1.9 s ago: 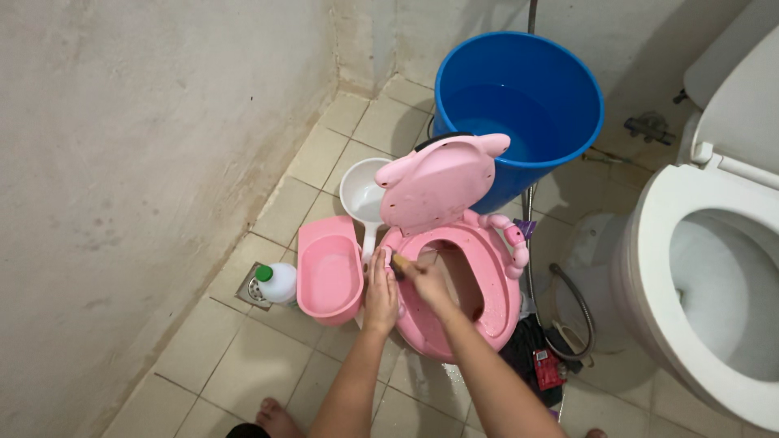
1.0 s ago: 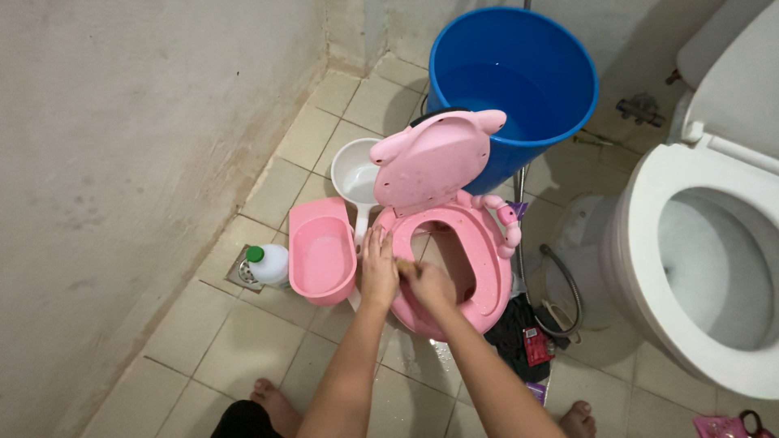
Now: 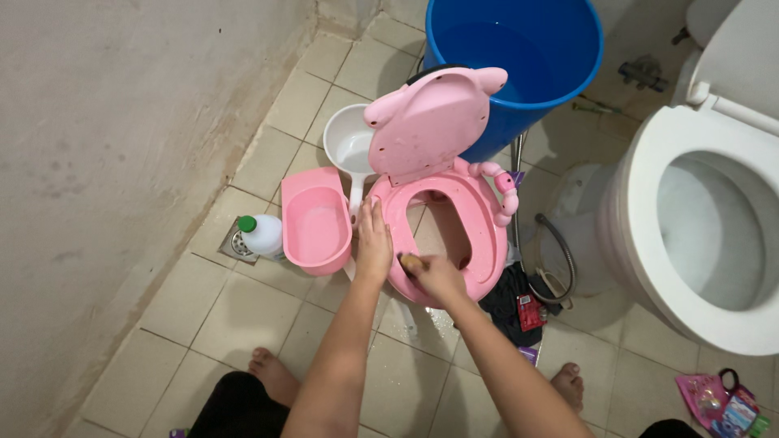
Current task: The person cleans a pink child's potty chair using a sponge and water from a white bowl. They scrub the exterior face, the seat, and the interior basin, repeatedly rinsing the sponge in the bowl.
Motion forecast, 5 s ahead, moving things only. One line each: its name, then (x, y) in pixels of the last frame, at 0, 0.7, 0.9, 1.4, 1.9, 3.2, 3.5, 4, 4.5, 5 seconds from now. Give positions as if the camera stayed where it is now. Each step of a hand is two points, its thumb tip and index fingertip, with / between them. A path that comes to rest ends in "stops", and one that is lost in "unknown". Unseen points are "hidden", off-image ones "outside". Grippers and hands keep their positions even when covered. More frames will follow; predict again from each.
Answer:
yellow-handled scrubbing sponge brush: (410, 263) (433, 295) (430, 306) (404, 287) (394, 281) (426, 282) (403, 254) (424, 284) (396, 226) (407, 257)
left hand: (385, 226)/(376, 199) (389, 232)/(376, 200) (391, 239)/(376, 206) (393, 247)/(378, 207) (388, 249)/(379, 207) (391, 254)/(378, 210) (390, 252)/(379, 210) (389, 257)/(381, 207) (383, 250)/(385, 207) (385, 251)/(387, 208)
right hand: (405, 262)/(411, 269) (436, 307)/(441, 287) (434, 321)/(437, 299) (408, 302)/(412, 284) (395, 298)/(398, 276) (426, 279)/(435, 284) (402, 256)/(405, 253) (421, 285)/(432, 294) (395, 229)/(400, 224) (404, 260)/(411, 260)

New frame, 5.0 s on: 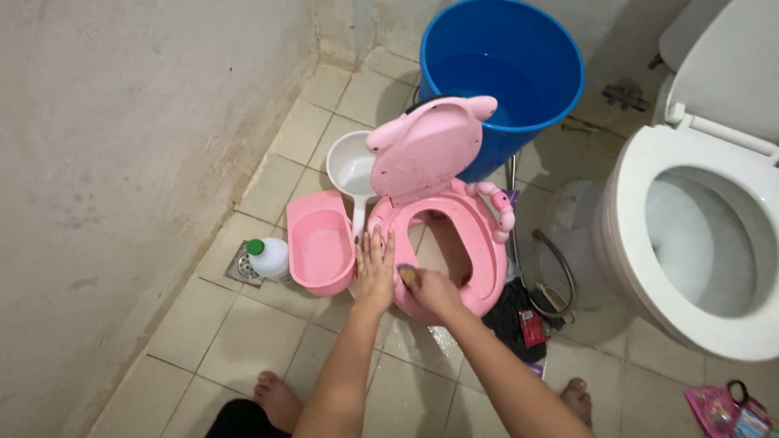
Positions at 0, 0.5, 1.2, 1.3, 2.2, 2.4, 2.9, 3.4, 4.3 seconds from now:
yellow-handled scrubbing sponge brush: (409, 277) (424, 288) (440, 294) (441, 299) (455, 326) (469, 324) (456, 325) (449, 312) (498, 289)
left hand: (387, 272)/(389, 229) (384, 271)/(390, 229) (397, 277)/(391, 229) (398, 277)/(391, 229) (409, 293)/(418, 264) (421, 312)/(425, 287) (411, 308)/(423, 288) (410, 314)/(425, 289) (464, 322)/(459, 283)
right hand: (406, 280)/(413, 280) (422, 296)/(433, 291) (439, 307)/(449, 298) (440, 314)/(448, 309) (460, 341)/(466, 319) (471, 339)/(479, 319) (462, 345)/(466, 320) (448, 322)/(456, 315) (498, 296)/(498, 293)

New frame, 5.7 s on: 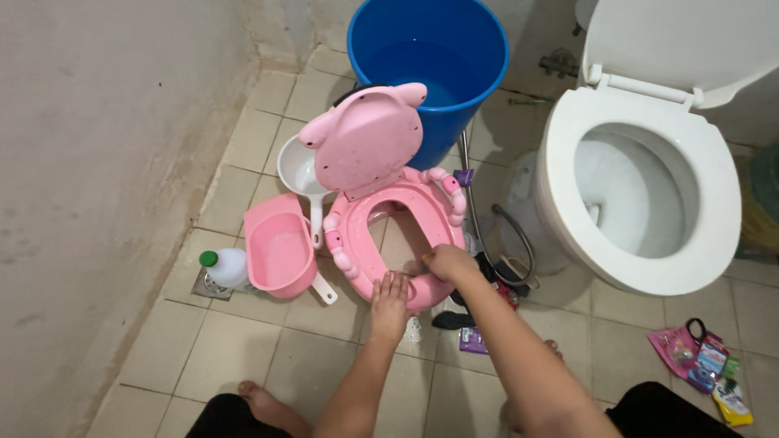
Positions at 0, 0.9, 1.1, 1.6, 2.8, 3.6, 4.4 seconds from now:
yellow-handled scrubbing sponge brush: (426, 264) (416, 270) (443, 274) (448, 254) (445, 231) (444, 239) (438, 249)
left hand: (415, 314)/(403, 276) (412, 314)/(403, 276) (423, 310)/(402, 276) (431, 301)/(424, 267) stops
right hand: (425, 257)/(434, 259) (417, 268)/(421, 269) (446, 280)/(447, 270) (453, 265)/(452, 247) (444, 235)/(448, 225) (444, 243)/(447, 235) (438, 246)/(442, 245)

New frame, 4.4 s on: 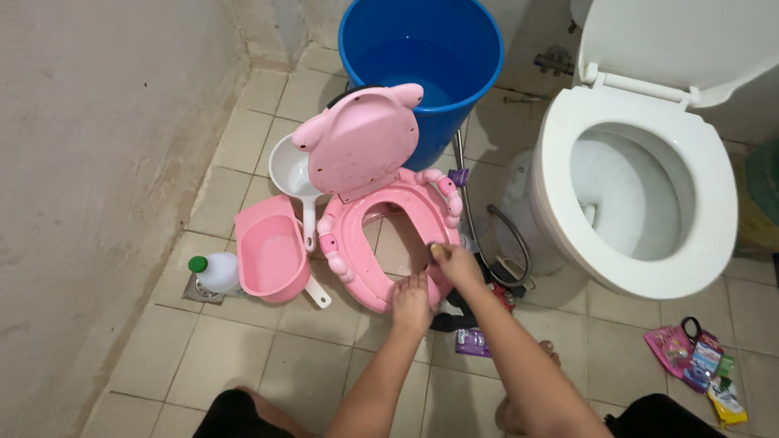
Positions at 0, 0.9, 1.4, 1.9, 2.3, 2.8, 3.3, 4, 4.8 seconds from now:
yellow-handled scrubbing sponge brush: (435, 252) (433, 253) (431, 260) (427, 232) (433, 270) (429, 233) (432, 258) (433, 268) (411, 202)
left hand: (430, 306)/(421, 271) (428, 307)/(420, 272) (430, 305)/(419, 272) (429, 308)/(418, 272) (430, 306)/(418, 272) (430, 308)/(420, 273) (427, 304)/(417, 270) (430, 305)/(419, 270) (414, 311)/(371, 263)
right hand: (434, 249)/(438, 248) (432, 253)/(438, 248) (428, 259)/(432, 260) (426, 229)/(430, 225) (431, 268)/(436, 264) (426, 230)/(432, 227) (430, 259)/(436, 256) (432, 264)/(438, 261) (410, 196)/(414, 200)

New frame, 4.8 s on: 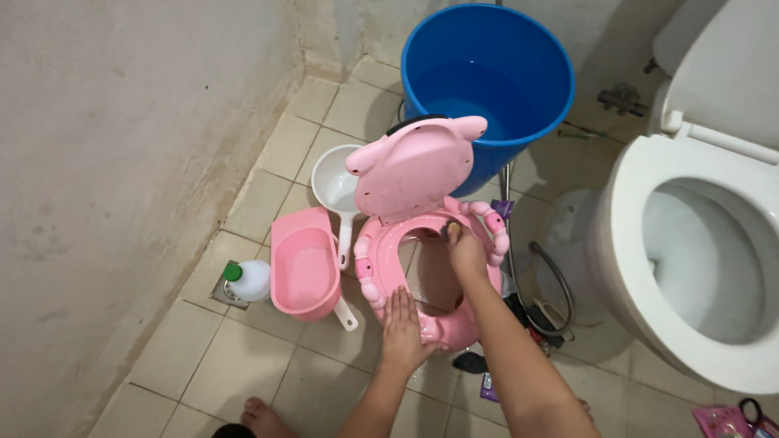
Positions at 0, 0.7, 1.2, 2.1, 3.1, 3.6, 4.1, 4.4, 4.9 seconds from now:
yellow-handled scrubbing sponge brush: (452, 231) (451, 233) (395, 236) (389, 247) (391, 241) (388, 280) (388, 248) (390, 284) (408, 308)
left hand: (444, 348)/(405, 291) (438, 351)/(404, 293) (435, 352)/(403, 294) (431, 345)/(413, 300) (431, 346)/(412, 301) (425, 349)/(412, 312) (403, 338)/(404, 320) (400, 336)/(397, 318) (403, 337)/(392, 305)
right hand: (452, 225)/(455, 228) (450, 230)/(463, 230) (392, 232)/(406, 232) (398, 239)/(394, 248) (400, 230)/(394, 240) (385, 274)/(393, 276) (384, 242)/(396, 244) (386, 284)/(395, 278) (405, 306)/(416, 299)

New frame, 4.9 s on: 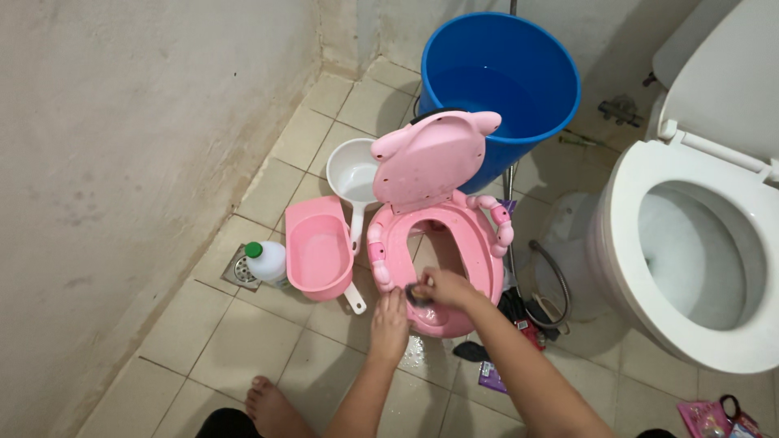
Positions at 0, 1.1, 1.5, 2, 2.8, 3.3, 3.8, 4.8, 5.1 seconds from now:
yellow-handled scrubbing sponge brush: (417, 293) (427, 303) (402, 256) (400, 267) (411, 281) (418, 219) (404, 240) (415, 290) (399, 250)
left hand: (411, 320)/(402, 289) (400, 316)/(401, 292) (399, 317)/(402, 296) (397, 315)/(402, 296) (396, 315)/(402, 291) (401, 319)/(403, 296) (410, 321)/(403, 293) (399, 313)/(401, 284) (412, 310)/(409, 280)
right hand: (415, 291)/(425, 286) (422, 303)/(432, 295) (399, 253)/(409, 249) (396, 261)/(405, 260) (409, 277)/(419, 271) (416, 224)/(430, 210) (400, 238)/(409, 236) (409, 286)/(414, 279) (395, 247)/(406, 242)

